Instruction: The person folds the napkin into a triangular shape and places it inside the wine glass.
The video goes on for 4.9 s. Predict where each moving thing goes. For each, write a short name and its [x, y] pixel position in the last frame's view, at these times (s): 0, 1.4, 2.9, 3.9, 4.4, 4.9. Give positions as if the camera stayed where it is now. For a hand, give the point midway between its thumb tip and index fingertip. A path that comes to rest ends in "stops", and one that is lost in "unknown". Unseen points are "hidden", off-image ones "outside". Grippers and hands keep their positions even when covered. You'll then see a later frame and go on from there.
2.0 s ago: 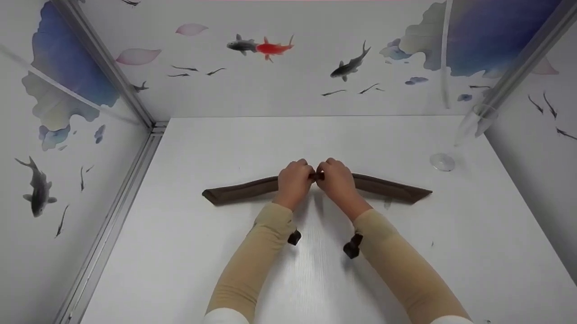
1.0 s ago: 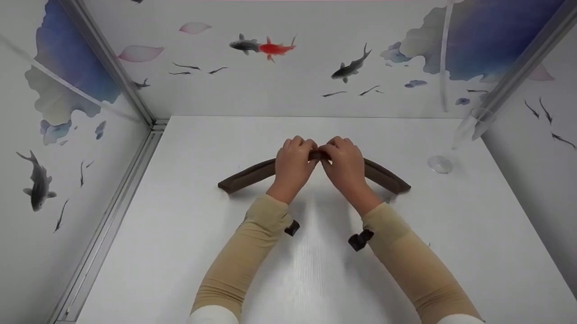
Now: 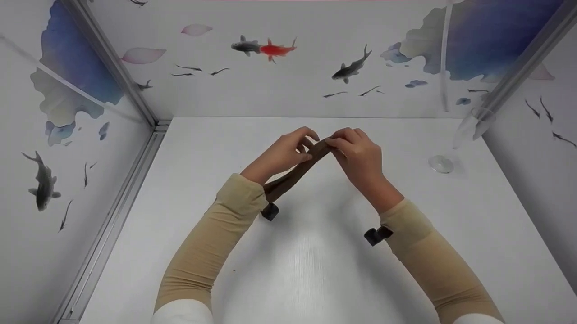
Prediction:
brown cloth napkin: [321, 148] [328, 145] [338, 167] [321, 156] [320, 155] [318, 159]
left hand: [320, 151] [333, 146] [352, 150] [333, 135] [331, 132] [329, 131]
right hand: [332, 144] [343, 128] [347, 136] [336, 175] [324, 181] [323, 188]

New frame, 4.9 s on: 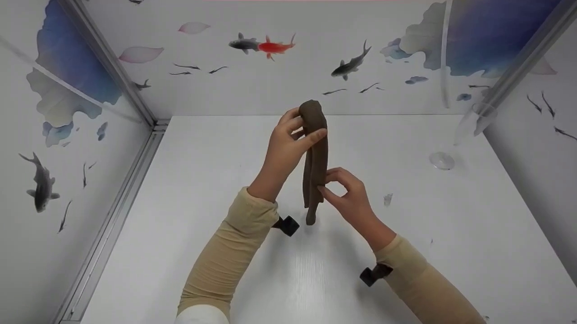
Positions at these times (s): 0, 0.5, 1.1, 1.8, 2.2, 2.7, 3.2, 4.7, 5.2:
brown cloth napkin: [317, 157] [317, 155] [316, 152] [314, 155] [313, 158] [307, 159] [303, 160] [298, 162] [297, 162]
clear wine glass: [465, 132] [465, 132] [465, 132] [465, 132] [465, 132] [465, 132] [465, 132] [444, 146] [428, 149]
left hand: [328, 128] [329, 126] [327, 125] [324, 130] [323, 135] [317, 137] [312, 137] [307, 139] [305, 138]
right hand: [323, 186] [325, 187] [348, 196] [423, 162] [455, 148] [469, 135] [474, 124] [460, 130] [441, 135]

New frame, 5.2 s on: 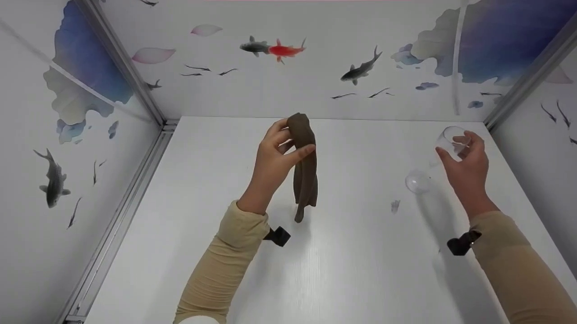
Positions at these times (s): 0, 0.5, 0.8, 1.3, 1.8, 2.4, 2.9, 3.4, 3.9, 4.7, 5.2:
brown cloth napkin: [306, 166] [305, 165] [304, 165] [306, 165] [305, 165] [302, 164] [302, 163] [302, 159] [307, 159] [309, 150] [311, 153]
clear wine glass: [439, 157] [413, 161] [398, 164] [371, 169] [349, 176] [336, 181] [335, 183] [337, 187] stops
left hand: [315, 142] [314, 140] [312, 140] [315, 141] [313, 141] [309, 138] [309, 138] [311, 138] [316, 142] [311, 153] [317, 156]
right hand: [452, 142] [424, 146] [408, 148] [378, 154] [356, 161] [342, 167] [343, 170] [347, 165] [324, 179] [326, 157] [327, 147]

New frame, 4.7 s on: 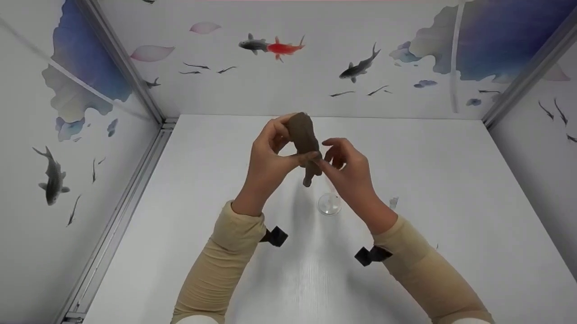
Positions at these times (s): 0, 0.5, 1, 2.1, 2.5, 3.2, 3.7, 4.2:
brown cloth napkin: [307, 147] [309, 150] [316, 146] [335, 124] [347, 103] [347, 90] [352, 82] [351, 82]
left hand: [309, 149] [315, 152] [325, 171] [332, 191] [330, 179] [337, 150] [345, 143] [346, 145]
right hand: [324, 154] [325, 144] [329, 139] [341, 136] [340, 140] [340, 135] [348, 124] [360, 118]

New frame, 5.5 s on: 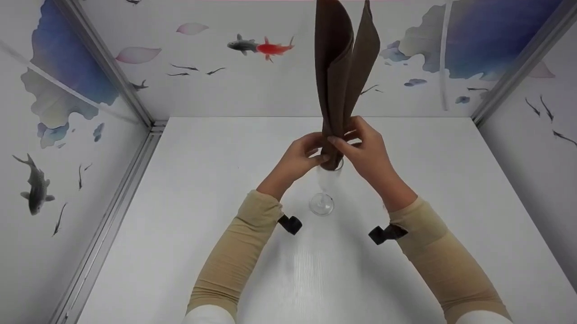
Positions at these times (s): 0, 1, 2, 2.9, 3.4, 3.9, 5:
brown cloth napkin: [340, 90] [343, 96] [339, 106] [337, 113] [339, 111] [337, 113] [329, 119]
left hand: [335, 146] [337, 149] [332, 155] [334, 166] stops
right hand: [337, 133] [340, 138] [338, 145] [339, 143] [337, 141] [337, 141] [335, 147]

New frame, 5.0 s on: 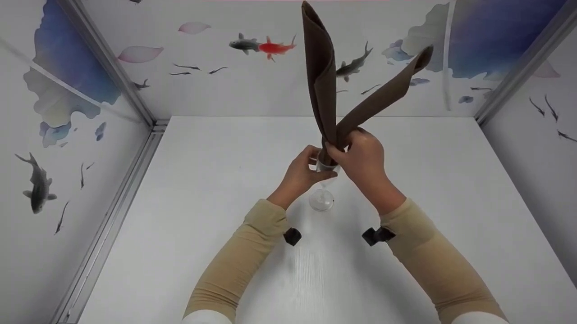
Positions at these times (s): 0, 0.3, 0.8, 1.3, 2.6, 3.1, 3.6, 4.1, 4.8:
brown cloth napkin: [331, 119] [328, 121] [325, 126] [321, 132] [333, 132] stops
left hand: [335, 166] [334, 166] [334, 166] [334, 165] [331, 160] [331, 153] [332, 152] stops

